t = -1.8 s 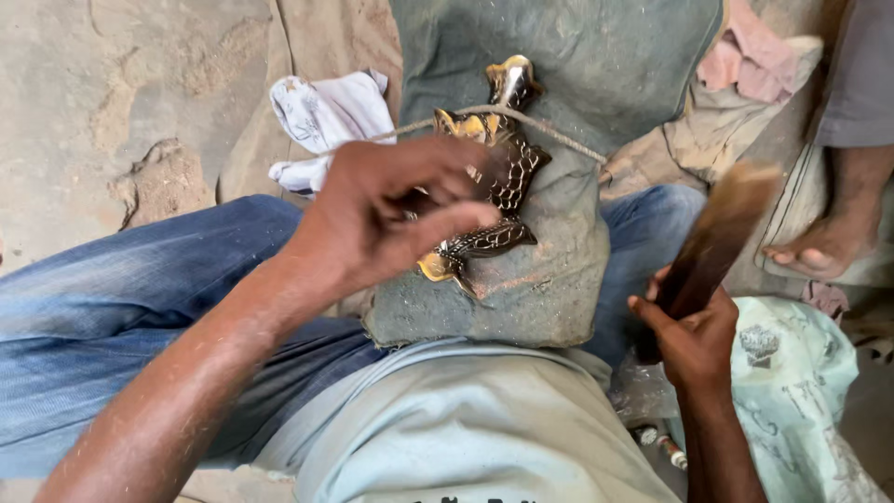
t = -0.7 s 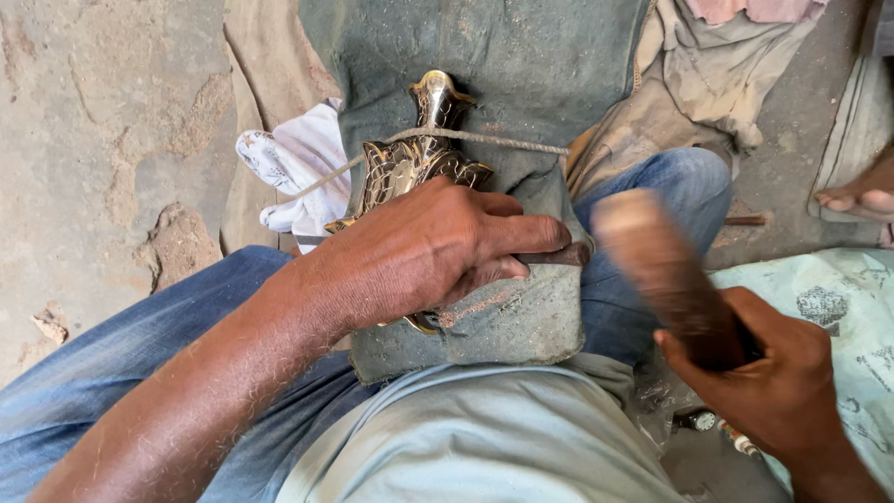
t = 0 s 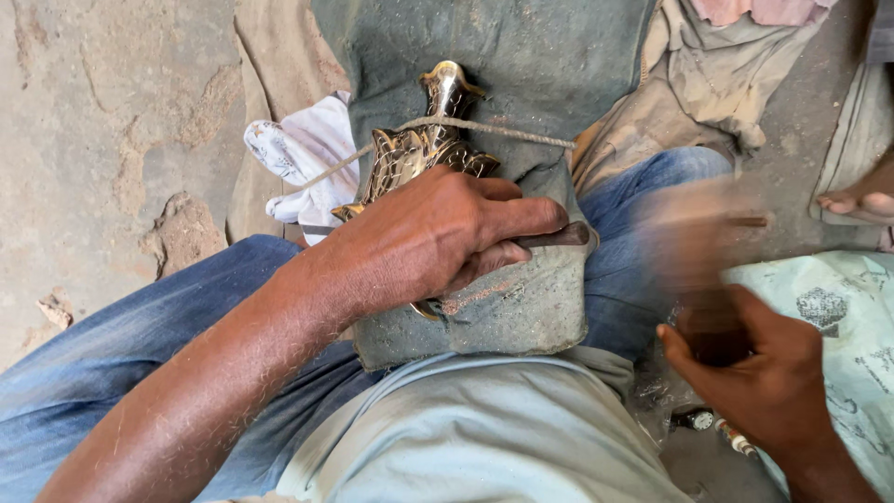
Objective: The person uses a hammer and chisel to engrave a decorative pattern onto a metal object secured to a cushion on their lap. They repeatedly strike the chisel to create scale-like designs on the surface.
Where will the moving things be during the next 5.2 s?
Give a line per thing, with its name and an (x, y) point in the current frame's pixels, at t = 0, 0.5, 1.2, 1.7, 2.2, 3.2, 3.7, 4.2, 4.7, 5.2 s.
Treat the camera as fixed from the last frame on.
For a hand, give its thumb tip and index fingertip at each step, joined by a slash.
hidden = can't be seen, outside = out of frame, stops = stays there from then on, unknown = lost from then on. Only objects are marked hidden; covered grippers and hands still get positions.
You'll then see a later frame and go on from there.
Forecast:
flat wooden mallet stick: (701, 272) (708, 259) (760, 248) (749, 248) (766, 224) (799, 255) (651, 262) (785, 218) (652, 252) (779, 208)
small steel chisel: (542, 238) (533, 236) (520, 240) (509, 245) (496, 240) (479, 239) (468, 246) (467, 246) (445, 245) (432, 248)
left hand: (530, 260)/(561, 220) (521, 258)/(542, 221) (511, 267)/(531, 229) (498, 269)/(514, 236) (488, 263)/(507, 222) (469, 262)/(497, 221) (459, 272)/(489, 230) (454, 271)/(480, 232) (439, 273)/(466, 226) (426, 272)/(456, 229)
right hand: (662, 336)/(686, 319) (662, 328)/(685, 310) (676, 320)/(709, 302) (665, 322)/(697, 297) (657, 306)/(680, 286) (658, 298)/(685, 281) (656, 307)/(680, 280) (656, 292)/(685, 283) (659, 285)/(683, 260) (651, 280)/(682, 253)

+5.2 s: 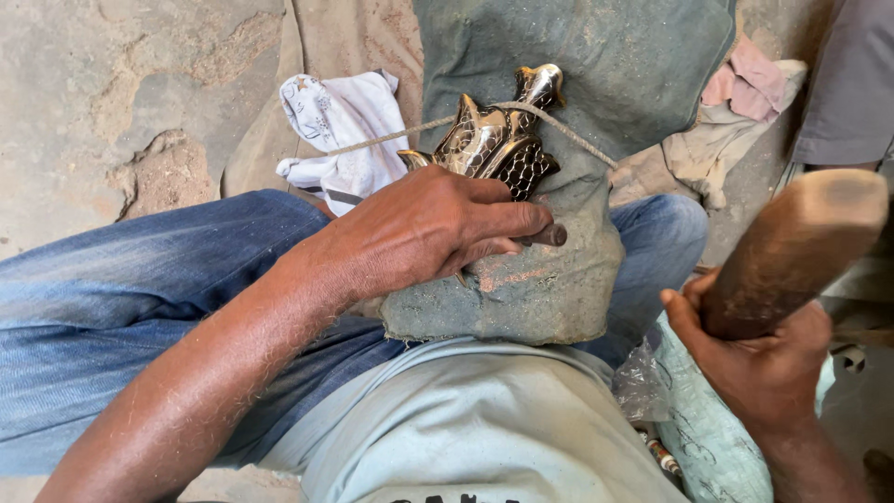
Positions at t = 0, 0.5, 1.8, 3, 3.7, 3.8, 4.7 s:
flat wooden mallet stick: (782, 258) (646, 273) (799, 270) (653, 138) (697, 223) (728, 232) (743, 269)
small steel chisel: (531, 236) (517, 240) (502, 220) (444, 141) (590, 161) (620, 173) (619, 219)
black and brass engraved ornament: (489, 173) (489, 173) (489, 173) (524, 176) (522, 186) stops
left hand: (524, 255)/(554, 223) (508, 253)/(537, 227) (488, 245)/(507, 207) (480, 151)/(462, 138) (600, 187)/(613, 161) (614, 201)/(637, 170) (609, 237)/(641, 210)
right hand: (668, 301)/(699, 282) (671, 296)/(703, 268) (682, 271)/(708, 269) (597, 206)/(609, 171) (643, 282)/(666, 242) (653, 295)/(680, 257) (676, 321)/(689, 287)

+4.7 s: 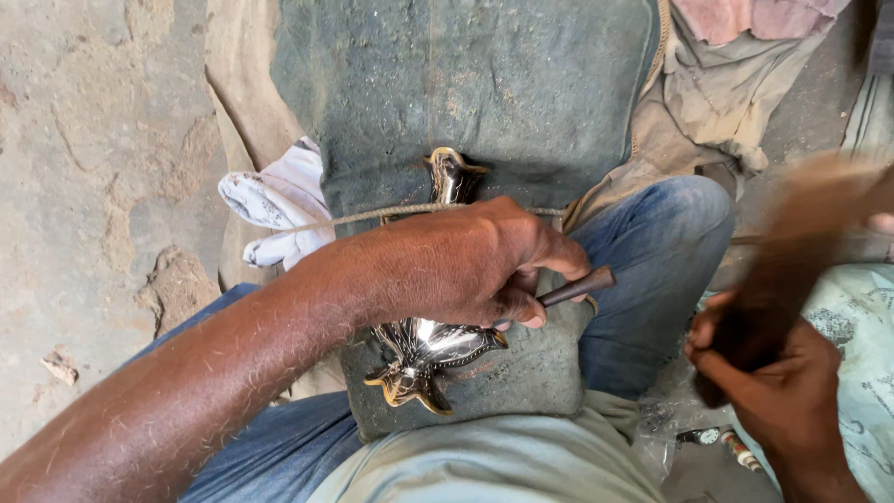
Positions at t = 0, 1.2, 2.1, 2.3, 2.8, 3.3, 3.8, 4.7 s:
flat wooden mallet stick: (775, 279) (677, 311) (764, 301) (718, 305) (748, 318) (772, 341) (646, 349) (649, 295)
small steel chisel: (559, 295) (538, 308) (533, 301) (534, 304) (529, 317) (527, 351) (526, 360) (406, 313)
left hand: (544, 327)/(590, 272) (518, 342)/(564, 288) (523, 345)/(561, 272) (513, 345)/(555, 273) (512, 358)/(556, 308) (510, 374)/(548, 336) (514, 387)/(559, 345) (457, 324)/(439, 308)
right hand: (694, 352)/(705, 308) (672, 375)/(680, 329) (672, 372)/(684, 335) (665, 373)/(678, 335) (669, 380)/(685, 346) (671, 388)/(695, 354) (679, 390)/(692, 361) (618, 336)/(626, 298)

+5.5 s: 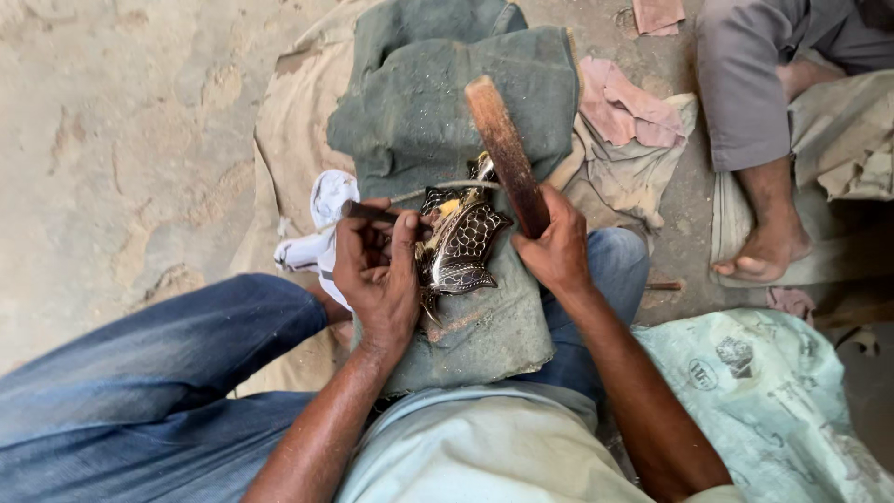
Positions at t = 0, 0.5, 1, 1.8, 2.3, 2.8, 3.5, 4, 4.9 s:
flat wooden mallet stick: (511, 165) (552, 236) (625, 223) (620, 219) (565, 244) (570, 239) (651, 163) (683, 234) (651, 210)
small steel chisel: (380, 217) (384, 214) (400, 206) (444, 252) (440, 264) (445, 263) (449, 254) (431, 230) (511, 225)
thin beige rope: (454, 184) (441, 188) (409, 231) stops
left hand: (405, 219)/(384, 203) (413, 220)/(393, 205) (427, 222)/(420, 199) (449, 282)/(443, 235) (447, 283)/(439, 249) (448, 284)/(444, 252) (448, 283)/(444, 246) (454, 260)/(437, 213) (509, 249)/(521, 207)
right hand: (515, 227)/(520, 187) (520, 278)/(527, 259) (573, 264)/(587, 247) (632, 266)/(627, 221) (632, 258)/(598, 211) (620, 246)/(606, 206) (622, 253)/(613, 210) (595, 282)/(619, 231) (626, 279)/(623, 247)

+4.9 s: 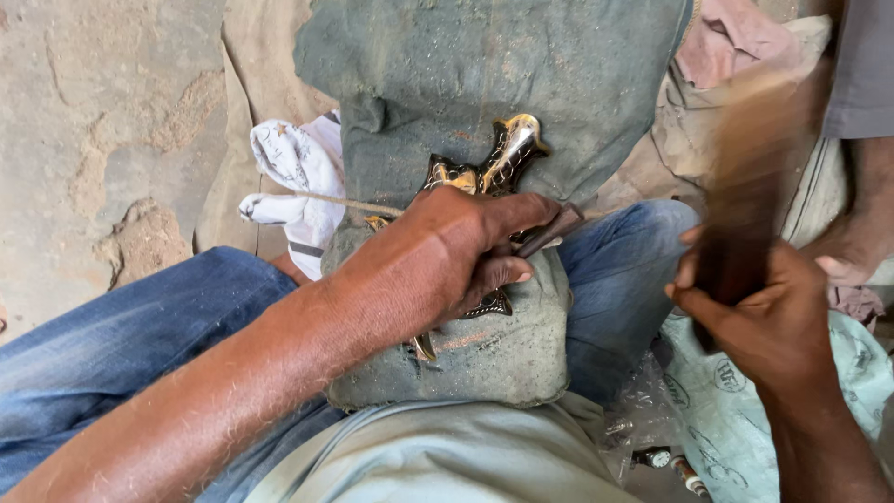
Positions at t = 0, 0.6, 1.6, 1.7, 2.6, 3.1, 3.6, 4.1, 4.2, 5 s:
flat wooden mallet stick: (740, 210) (712, 232) (758, 227) (674, 254) (778, 219) (778, 218) (705, 223) (794, 209) (680, 239) (794, 227)
small steel chisel: (542, 235) (544, 243) (541, 252) (540, 249) (530, 246) (527, 249) (526, 249) (524, 254) (524, 255) (525, 267)
left hand: (534, 270)/(562, 209) (527, 281)/(559, 222) (520, 286)/(560, 224) (522, 280)/(556, 218) (522, 278)/(546, 218) (526, 278)/(546, 220) (521, 282)/(549, 224) (518, 282)/(543, 222) (514, 287)/(542, 228) (511, 298)/(550, 243)
right hand: (680, 294)/(687, 254) (682, 320)/(682, 285) (676, 312)/(681, 272) (673, 313)/(675, 275) (662, 303)/(674, 260) (671, 305)/(684, 268) (677, 309)/(682, 285) (684, 302)/(692, 270) (678, 301)/(682, 275) (678, 304)/(685, 274)

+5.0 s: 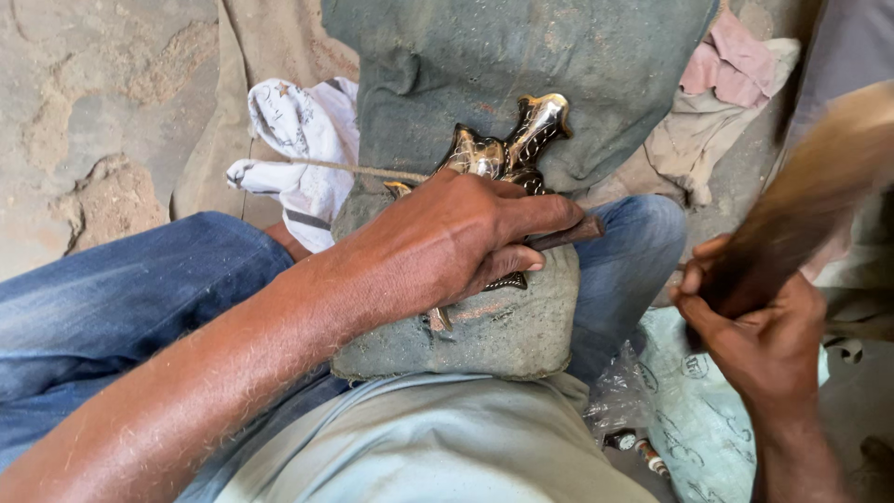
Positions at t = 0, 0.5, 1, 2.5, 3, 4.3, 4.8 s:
flat wooden mallet stick: (789, 217) (793, 243) (761, 278) (745, 286) (713, 290) (684, 286) (676, 281)
small steel chisel: (556, 238) (553, 223) (561, 183) (580, 273) (578, 271) (574, 272) (571, 268)
left hand: (540, 268)/(582, 216) (541, 255)/(554, 206) (564, 230)/(582, 170) (559, 293)/(602, 249) (553, 292)/(593, 252) (555, 287)/(592, 247) (543, 286)/(592, 246)
right hand: (678, 286)/(686, 258) (683, 288)/(713, 255) (677, 286)/(710, 256) (669, 345)/(690, 323) (667, 336)/(683, 327) (662, 331)/(674, 322) (665, 326)/(683, 318)

